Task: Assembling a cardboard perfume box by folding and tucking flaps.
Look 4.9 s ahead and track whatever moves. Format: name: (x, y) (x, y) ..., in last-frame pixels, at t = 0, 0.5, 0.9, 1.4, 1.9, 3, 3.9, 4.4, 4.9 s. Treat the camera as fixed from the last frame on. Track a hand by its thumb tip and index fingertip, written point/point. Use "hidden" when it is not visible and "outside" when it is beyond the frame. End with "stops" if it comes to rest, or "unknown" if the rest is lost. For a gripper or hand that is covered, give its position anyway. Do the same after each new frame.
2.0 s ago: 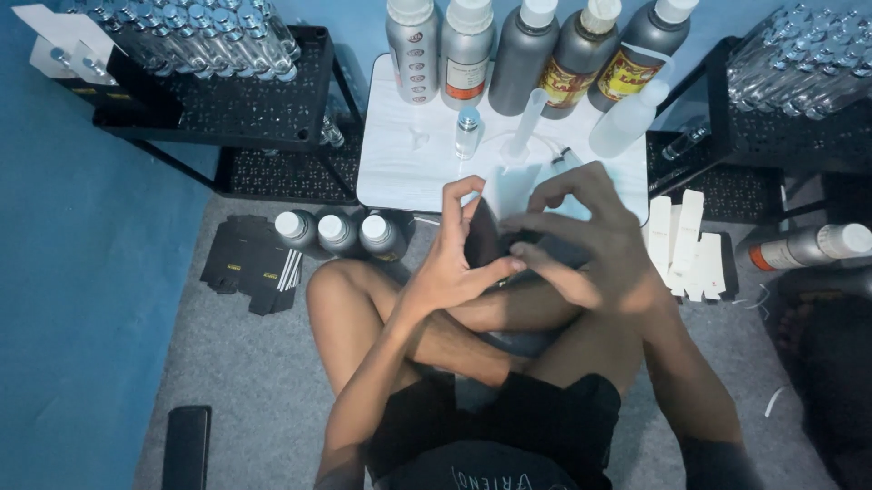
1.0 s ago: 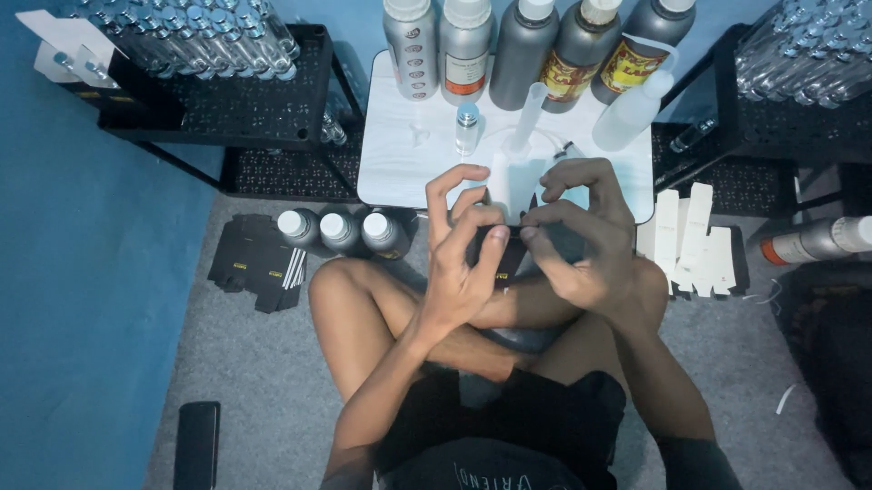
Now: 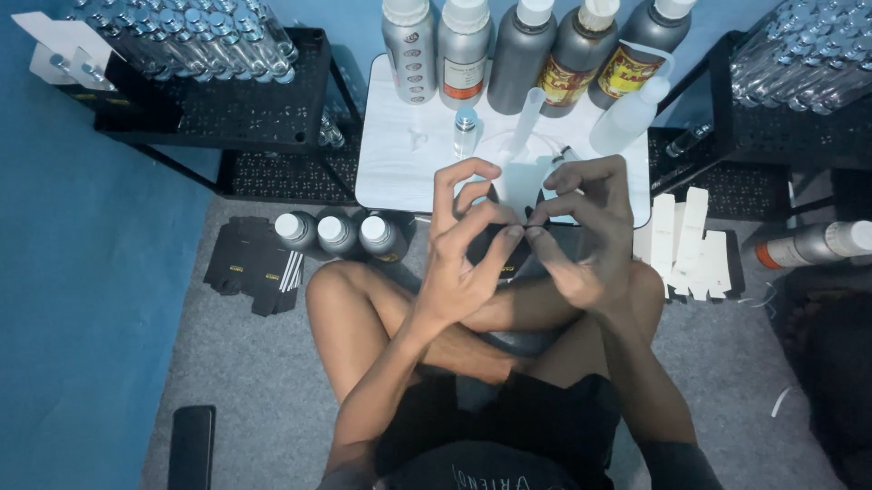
black cardboard perfume box: (510, 245) (510, 241) (515, 240) (521, 234) (513, 244) (503, 221) (503, 226) (505, 232) (507, 237)
left hand: (519, 224)/(516, 231) (515, 231)/(516, 235) (521, 240)/(513, 232) (525, 240)/(519, 239) (514, 233)/(511, 240) (504, 231)/(504, 208) (496, 244)/(496, 211) (508, 244)/(505, 216) (503, 255)/(507, 219)
right hand: (529, 226)/(535, 226) (526, 233)/(531, 235) (536, 242)/(537, 230) (541, 236)/(538, 234) (525, 237)/(523, 235) (512, 256)/(512, 227) (523, 255)/(524, 219) (510, 255)/(522, 214) (525, 252)/(524, 228)

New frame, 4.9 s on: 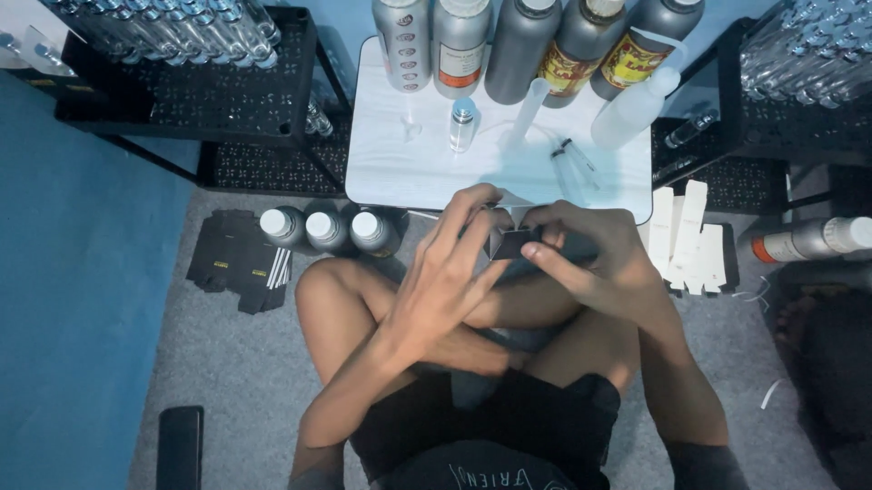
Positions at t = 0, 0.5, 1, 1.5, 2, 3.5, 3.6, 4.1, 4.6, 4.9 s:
black cardboard perfume box: (510, 238) (512, 254) (512, 241) (507, 239) (504, 238) (507, 260) (512, 261) (514, 262) (511, 254) (507, 257)
left hand: (505, 257)/(510, 222) (523, 281)/(510, 247) (529, 270)/(517, 230) (525, 271)/(501, 212) (521, 262)/(496, 200) (531, 283)/(518, 258) (528, 293)/(521, 266) (512, 283)/(523, 262) (511, 282)/(504, 267) (514, 279)/(506, 246)
right hand: (528, 253)/(526, 228) (527, 259)/(543, 258) (523, 253)/(536, 229) (519, 244)/(523, 222) (527, 255)/(530, 233) (568, 285)/(547, 247) (570, 242)/(546, 210) (540, 239)/(531, 228) (546, 266)/(535, 253) (550, 266)/(527, 242)

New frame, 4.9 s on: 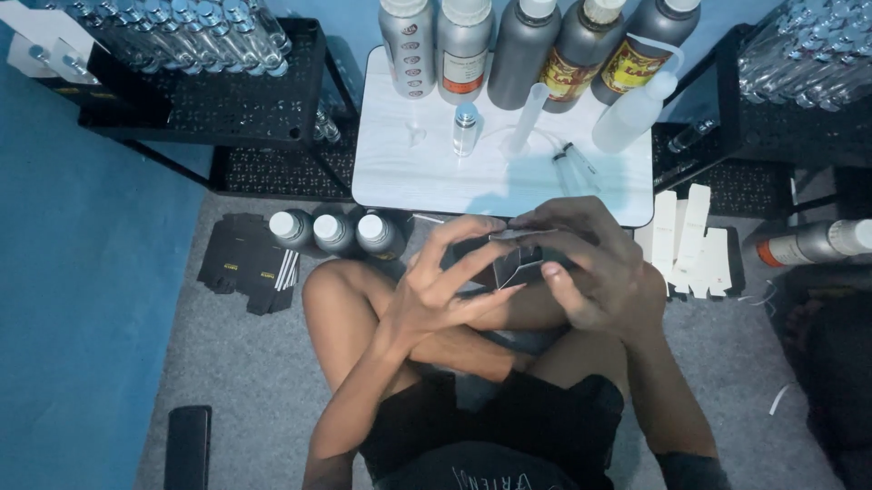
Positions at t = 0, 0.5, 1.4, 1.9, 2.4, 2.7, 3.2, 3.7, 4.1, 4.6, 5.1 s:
black cardboard perfume box: (507, 260) (511, 267) (506, 264) (498, 270) (501, 279) (503, 281) (497, 280) (491, 290) (507, 298) (526, 293) (549, 307)
left hand: (514, 281)/(506, 249) (516, 294)/(502, 259) (512, 290)/(499, 253) (509, 292)/(491, 262) (510, 300)/(507, 268) (505, 300)/(502, 272) (508, 295)/(503, 264) (506, 306)/(485, 263) (484, 323)/(499, 264) (511, 273)/(505, 256) (498, 287)/(504, 279)
right hand: (549, 268)/(527, 245) (554, 289)/(540, 262) (528, 257)/(535, 262) (535, 255)/(530, 252) (524, 259)/(521, 264) (514, 261)/(505, 247) (501, 261)/(504, 252) (498, 268)/(507, 251) (516, 290)/(519, 269) (528, 273)/(534, 253) (561, 368)/(520, 273)

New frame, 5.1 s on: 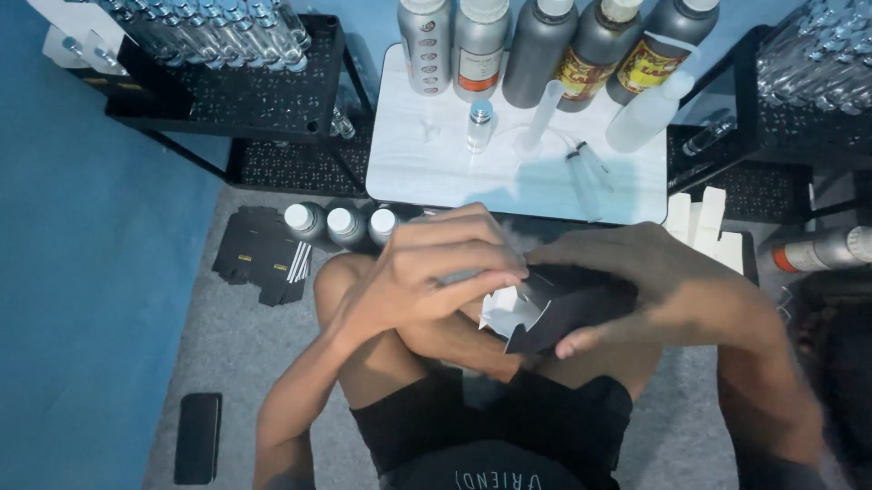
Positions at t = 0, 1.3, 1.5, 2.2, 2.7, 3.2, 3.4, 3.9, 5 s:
black cardboard perfume box: (561, 305) (566, 305) (566, 305) (566, 301) (562, 296) (546, 294) (543, 278) (536, 274) (507, 276)
left hand: (511, 282)/(517, 275) (538, 310)/(544, 296) (540, 316)/(548, 293) (530, 296)/(538, 265) (531, 301)/(546, 266) (524, 280)/(513, 270) (525, 281)/(551, 223) (534, 334)/(523, 272) (505, 318)/(507, 231)
right hand: (571, 367)/(532, 270) (568, 358)/(539, 286) (563, 355)/(546, 294) (585, 353)/(543, 264) (565, 343)/(543, 280) (557, 329)/(521, 267) (563, 310)/(532, 265) (561, 308)/(514, 251) (545, 325)/(530, 282)

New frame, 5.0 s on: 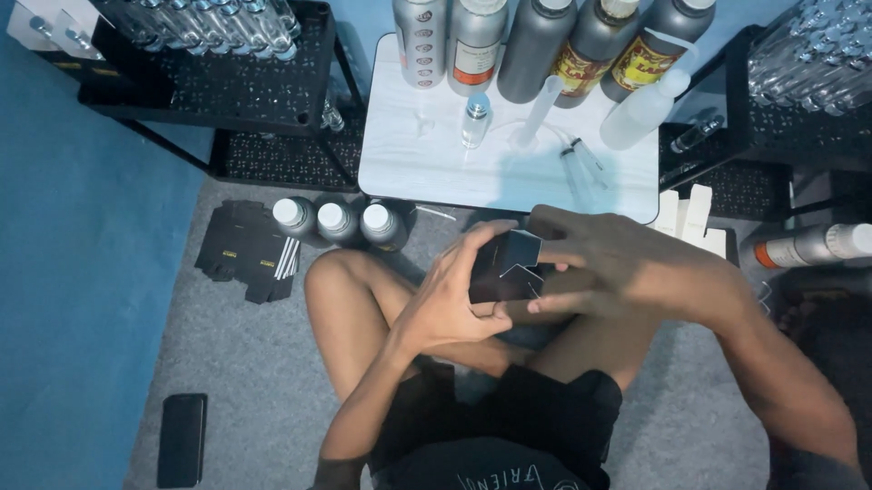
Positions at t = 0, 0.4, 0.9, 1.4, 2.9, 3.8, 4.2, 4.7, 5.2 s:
black cardboard perfume box: (505, 268) (494, 262) (497, 260) (490, 257) (488, 262) (501, 266) (505, 275) (501, 275) (495, 264)
left hand: (503, 311)/(506, 222) (498, 307)/(485, 217) (520, 297)/(498, 232) (525, 287)/(491, 242) (522, 286)/(471, 253) (523, 286)/(466, 276) (530, 278)/(478, 293) (538, 303)/(504, 265) (532, 276)/(493, 254)
right hand: (545, 318)/(529, 274) (537, 303)/(526, 254) (539, 299)/(524, 250) (528, 277)/(528, 262) (518, 277)/(504, 272) (511, 286)/(531, 268) (514, 261)/(542, 266) (513, 250)/(539, 255) (513, 243)/(520, 233)

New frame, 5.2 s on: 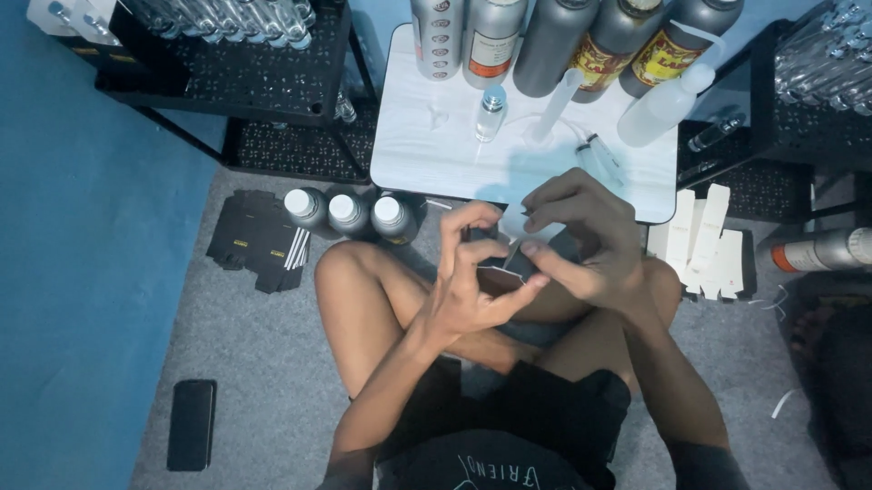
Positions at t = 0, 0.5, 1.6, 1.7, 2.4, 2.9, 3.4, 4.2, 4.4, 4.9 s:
black cardboard perfume box: (507, 260) (506, 262) (502, 261) (501, 262) (493, 260) (501, 255) (507, 252) (535, 246) stops
left hand: (544, 273)/(505, 251) (508, 268)/(490, 249) (528, 298)/(501, 262) (532, 295)/(512, 250) (522, 303)/(495, 238) (531, 291)/(497, 239) (530, 282)/(499, 234) (566, 288)/(524, 240) (564, 290)/(517, 248) (570, 293)/(514, 249)
right hand: (526, 240)/(533, 230) (522, 240)/(523, 231) (516, 276)/(521, 246) (514, 282)/(523, 254) (513, 276)/(512, 253) (507, 274)/(508, 247) (509, 264)/(509, 238) (536, 271)/(552, 251) (535, 275)/(550, 253) (534, 279)/(547, 258)

